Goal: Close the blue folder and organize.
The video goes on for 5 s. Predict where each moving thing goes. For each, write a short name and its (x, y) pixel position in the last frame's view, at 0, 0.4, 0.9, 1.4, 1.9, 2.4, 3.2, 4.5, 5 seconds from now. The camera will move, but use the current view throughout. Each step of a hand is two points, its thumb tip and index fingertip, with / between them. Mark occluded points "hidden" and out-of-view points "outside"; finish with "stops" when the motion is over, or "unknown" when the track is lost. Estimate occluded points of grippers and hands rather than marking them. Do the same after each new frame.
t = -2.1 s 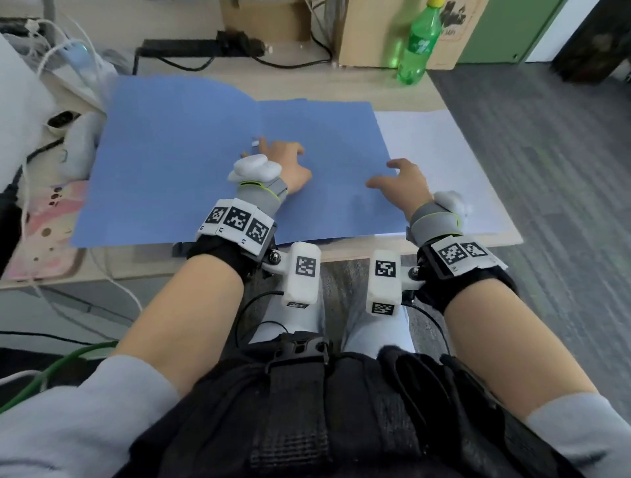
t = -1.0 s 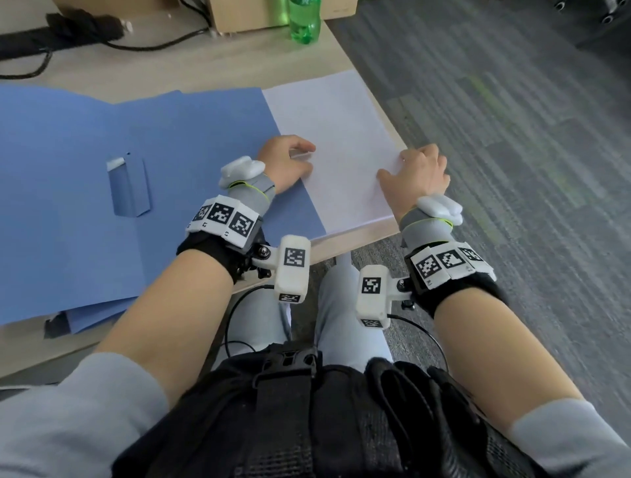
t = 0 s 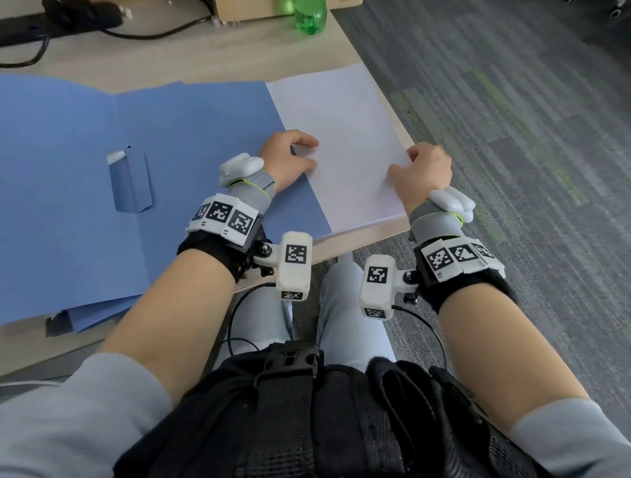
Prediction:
blue paper folder: (138, 189) (138, 189) (138, 189) (138, 189) (138, 189) (138, 189) (138, 189) (38, 186) (57, 197)
white paper sheet: (343, 143) (342, 143) (342, 142) (341, 139) (349, 123) (325, 25) (152, 33) (229, 155) (212, 165)
left hand: (312, 163)/(317, 142) (310, 162)/(315, 142) (310, 162)/(315, 142) (310, 161)/(315, 141) (304, 156)/(307, 137) (256, 62)/(257, 58) (105, 85)/(121, 83) (132, 168)/(112, 189) (150, 183)/(124, 194)
right hand: (397, 168)/(402, 159) (403, 167)/(400, 157) (404, 166)/(403, 150) (403, 160)/(403, 141) (409, 112)/(406, 97) (436, 59)/(426, 57) (238, 121)/(240, 94) (285, 131)/(304, 138) (260, 157)/(288, 145)

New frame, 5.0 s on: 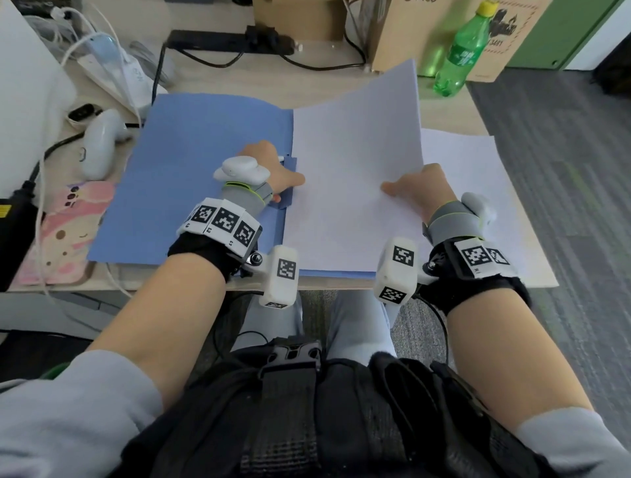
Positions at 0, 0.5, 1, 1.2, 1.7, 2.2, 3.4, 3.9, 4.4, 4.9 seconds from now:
blue paper folder: (207, 168) (198, 168) (194, 171) (195, 172) (201, 171) (200, 174) (251, 151) (366, 163) (356, 185) (349, 185)
white paper sheet: (355, 177) (349, 177) (348, 179) (347, 181) (347, 185) (344, 189) (344, 189) (344, 189) (344, 189) hidden
left hand: (296, 177)/(277, 179) (285, 174)/(277, 183) (286, 180)/(276, 184) (293, 182)/(277, 186) (299, 180)/(278, 187) (297, 180)/(281, 188) (194, 128)/(225, 114) (289, 200)/(304, 175) (297, 200)/(300, 175) (297, 201)/(300, 175)
right hand: (389, 183)/(412, 180) (379, 184)/(403, 185) (376, 185)/(398, 183) (373, 184)/(393, 186) (372, 186)/(403, 184) (310, 200)/(293, 175) (300, 210)/(288, 189) unknown

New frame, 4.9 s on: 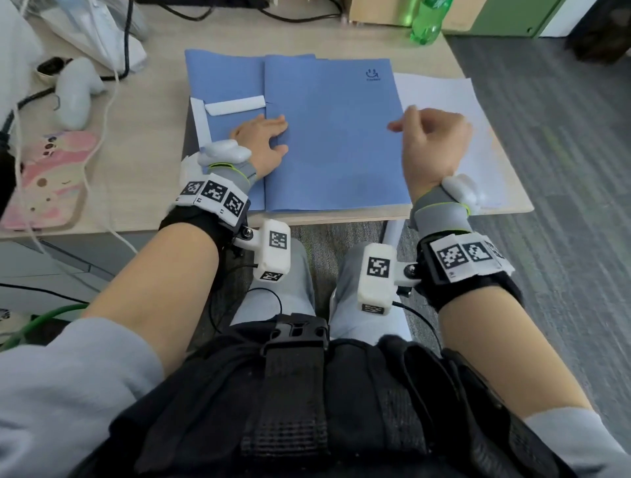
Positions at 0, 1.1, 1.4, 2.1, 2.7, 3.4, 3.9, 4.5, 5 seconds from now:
blue paper folder: (335, 135) (335, 135) (335, 135) (335, 135) (333, 136) (333, 135) (313, 124) (302, 125) (304, 126)
left hand: (282, 145)/(283, 121) (259, 104)/(257, 109) (256, 96)/(242, 103) (248, 95)/(254, 97) (253, 62)/(290, 102) (276, 97)/(291, 107) (259, 109)/(267, 96) (203, 60)/(254, 79) (210, 62)/(238, 83)
right hand: (409, 112)/(389, 132) (287, 140)/(308, 97) (289, 139)/(312, 93) (289, 138)/(311, 93) (291, 137)/(312, 92) (294, 131)/(315, 88) (329, 101)/(372, 105) (341, 89)/(361, 99) (343, 89)/(361, 100)

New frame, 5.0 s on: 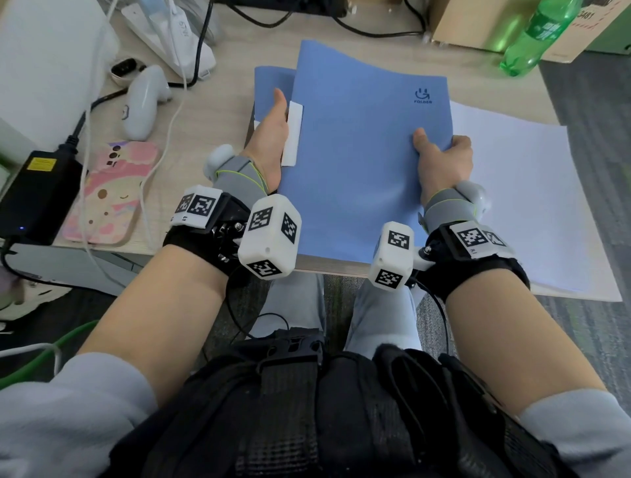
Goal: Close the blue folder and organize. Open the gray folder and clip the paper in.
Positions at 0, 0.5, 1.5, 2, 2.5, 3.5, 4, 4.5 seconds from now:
blue paper folder: (367, 160) (347, 147) (346, 171) (343, 163) (362, 161) (274, 141) stops
gray translucent clip folder: hidden hidden (259, 131) (244, 111) (205, 7) (285, 13) (346, 123) (355, 173)
left hand: (282, 91)/(305, 109) (296, 135)/(295, 122) (267, 159)/(243, 154) (255, 133)/(249, 125) (168, 15)/outside (212, 24)/outside (284, 113)/(282, 98) (300, 156)/(300, 147)
right hand: (420, 131)/(436, 141) (407, 119)/(427, 122) (400, 164)/(407, 157) (413, 148)/(418, 155) (431, 166)/(430, 152) (464, 112)/(430, 119) (422, 140)/(430, 164) (415, 180)/(436, 190)

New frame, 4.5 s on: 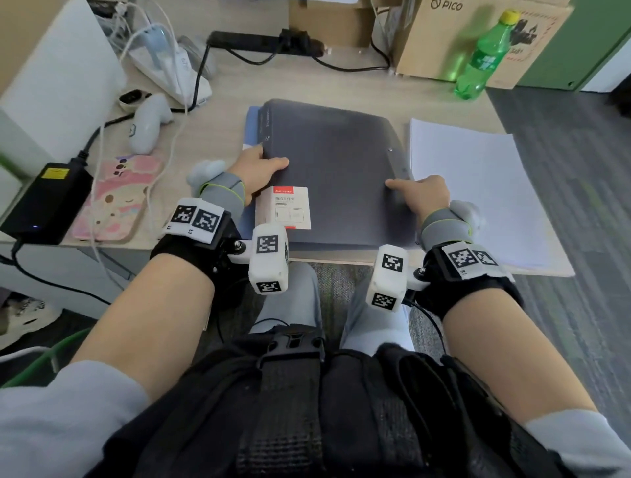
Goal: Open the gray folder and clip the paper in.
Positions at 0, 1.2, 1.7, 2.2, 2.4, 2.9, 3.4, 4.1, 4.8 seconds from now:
gray translucent clip folder: (335, 175) (411, 176) (411, 175) (443, 155) (413, 138) (297, 178) (304, 177) (312, 169) (325, 175)
left hand: (287, 161)/(286, 155) (358, 159)/(355, 154) (336, 155)/(341, 145) (362, 176)/(357, 161) (355, 131)/(355, 142) (216, 73)/(251, 88) (187, 157)/(200, 157) (188, 136)/(190, 159) (197, 143)/(208, 120)
right hand: (386, 178)/(406, 188) (470, 187)/(482, 190) (486, 190)/(472, 182) (490, 123)/(447, 140) (416, 102)/(410, 97) (225, 103)/(248, 81) (223, 153)/(242, 131) (232, 172)/(242, 149) (254, 160)/(251, 151)

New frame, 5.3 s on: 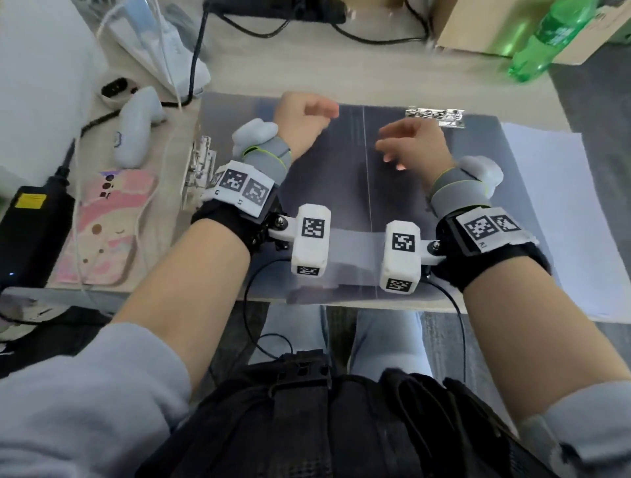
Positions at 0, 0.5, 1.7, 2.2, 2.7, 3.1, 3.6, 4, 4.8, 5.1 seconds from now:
white paper sheet: (562, 212) (562, 212) (562, 212) (562, 212) (562, 212) (562, 212) (549, 206) (545, 207) (551, 208) (562, 201)
left hand: (322, 125)/(335, 114) (405, 108)/(406, 114) (455, 87)/(461, 95) (440, 108)/(455, 104) (443, 160)/(460, 154) (496, 199)/(515, 196) (514, 221)/(529, 220) (510, 219)/(525, 216) stops
right hand: (377, 145)/(378, 137) (397, 150)/(420, 153) (402, 147)/(424, 152) (405, 154)/(423, 154) (489, 198)/(516, 183) (545, 219)/(562, 202) (573, 256)/(602, 244) (572, 258)/(597, 244) (568, 257)/(571, 253) (582, 249)/(591, 249)

